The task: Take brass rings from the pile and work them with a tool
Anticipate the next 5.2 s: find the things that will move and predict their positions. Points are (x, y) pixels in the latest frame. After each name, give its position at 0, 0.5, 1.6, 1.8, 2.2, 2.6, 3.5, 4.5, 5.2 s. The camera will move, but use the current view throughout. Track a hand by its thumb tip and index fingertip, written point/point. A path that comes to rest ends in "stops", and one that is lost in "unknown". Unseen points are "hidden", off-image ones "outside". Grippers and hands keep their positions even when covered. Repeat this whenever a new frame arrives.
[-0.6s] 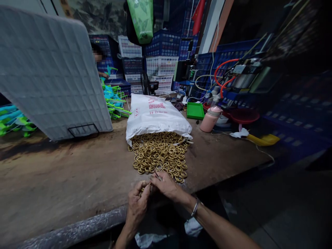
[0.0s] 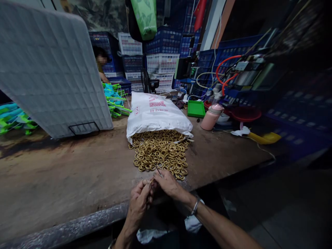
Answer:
small knife with white-wrapped handle: (160, 173) (155, 183) (162, 180) (163, 178) (169, 182) (167, 195) (164, 200) (165, 183) (163, 178)
brass ring: hidden hidden hidden hidden (161, 188) (159, 200) (160, 199) hidden hidden
left hand: (152, 181)/(151, 189) (152, 181)/(150, 188) (160, 210)/(161, 216) unknown
right hand: (154, 175)/(155, 184) (161, 188)/(154, 185) (165, 182)/(162, 175) (168, 181)/(164, 176) (163, 184)/(164, 186) (159, 197)/(162, 200) (171, 207)/(162, 200) (172, 188)/(167, 179) (169, 184)/(165, 175)

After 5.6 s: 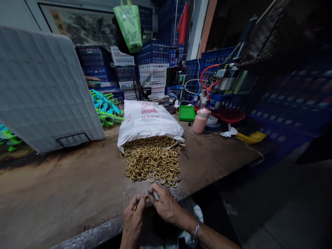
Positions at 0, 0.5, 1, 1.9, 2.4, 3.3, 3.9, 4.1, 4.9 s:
small knife with white-wrapped handle: (154, 195) (156, 192) (154, 197) (147, 184) (154, 184) (153, 187) (149, 196) (151, 185) (153, 171)
handful of brass rings: hidden hidden hidden (142, 209) (136, 212) hidden hidden (145, 203) (139, 204)
brass ring: (151, 178) (151, 178) (151, 178) (149, 183) (149, 186) (146, 196) (144, 195) hidden hidden
left hand: (148, 197)/(148, 202) (148, 198)/(148, 207) (146, 200)/(146, 206) (142, 203)/(144, 206) (138, 199)/(139, 196) (145, 196)/(146, 204) (147, 195)/(146, 205) (145, 198)/(145, 207) (140, 188)/(142, 189)
right hand: (151, 197)/(150, 197) (150, 193)/(152, 198) (153, 200)/(150, 200) (154, 184)/(151, 178) (151, 186)/(151, 188) (148, 192)/(148, 197) (157, 199)/(150, 195) (158, 189)/(153, 185) (159, 174)/(154, 171)

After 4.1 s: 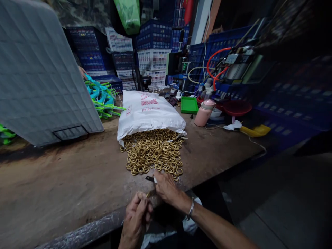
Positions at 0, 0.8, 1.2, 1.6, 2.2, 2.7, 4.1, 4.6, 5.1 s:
small knife with white-wrapped handle: (153, 179) (154, 166) (157, 179) (156, 176) (156, 182) (152, 186) (148, 172) (149, 185) (152, 180)
handful of brass rings: (147, 199) (140, 199) hidden hidden hidden (144, 199) (139, 198) (141, 197) (141, 199)
left hand: (147, 194)/(147, 202) (142, 183)/(144, 184) (145, 184)/(145, 191) (147, 186)/(147, 194) (146, 188)/(148, 193) (145, 187)/(145, 189) (140, 187)/(140, 187) (142, 182)/(145, 181) (145, 184)/(145, 185)
right hand: (160, 183)/(155, 179) (160, 169)/(155, 166) (153, 181)/(152, 183) (150, 179)/(153, 188) (149, 182)/(152, 188) (156, 190)/(149, 187) (155, 175)/(151, 168) (151, 185)/(147, 181) (146, 179)/(149, 187)

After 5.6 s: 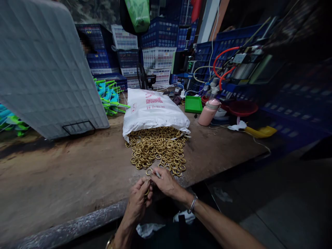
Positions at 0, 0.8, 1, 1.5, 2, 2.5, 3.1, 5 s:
small knife with white-wrapped handle: (156, 174) (156, 174) (153, 172) (150, 170) (157, 166) (156, 171) (152, 179) (160, 161)
handful of brass rings: (147, 192) (149, 188) (141, 194) (138, 194) (141, 189) hidden hidden hidden
left hand: (150, 180)/(150, 183) (150, 182)/(149, 186) (142, 181)/(145, 186) (139, 181)/(140, 182) (150, 183)/(149, 176) (150, 179)/(150, 184) (148, 180)/(147, 185) unknown
right hand: (152, 173)/(155, 180) (162, 180)/(157, 175) (158, 177)/(155, 171) (153, 174)/(151, 168) (153, 175)/(152, 174) (150, 175)/(151, 179) (158, 184)/(152, 182) (155, 163)/(155, 165)

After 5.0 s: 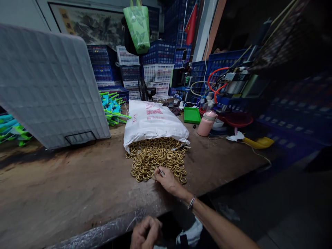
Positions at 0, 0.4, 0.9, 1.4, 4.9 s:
small knife with white-wrapped handle: (161, 172) (161, 178) (159, 185) (157, 192) hidden
brass ring: (154, 176) (154, 192) (152, 194) (151, 192) hidden
right hand: (155, 175)/(155, 177) (154, 188)/(154, 188) (152, 191)/(154, 195) (157, 194)/(155, 199) (156, 192)/(152, 191)

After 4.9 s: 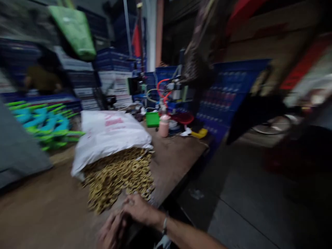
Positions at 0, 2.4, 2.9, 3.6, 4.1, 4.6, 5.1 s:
small knife with white-wrapped handle: hidden hidden hidden (132, 194) (124, 213) (130, 191) (122, 197)
handful of brass rings: hidden hidden hidden (122, 224) (115, 227) (113, 240) (108, 241)

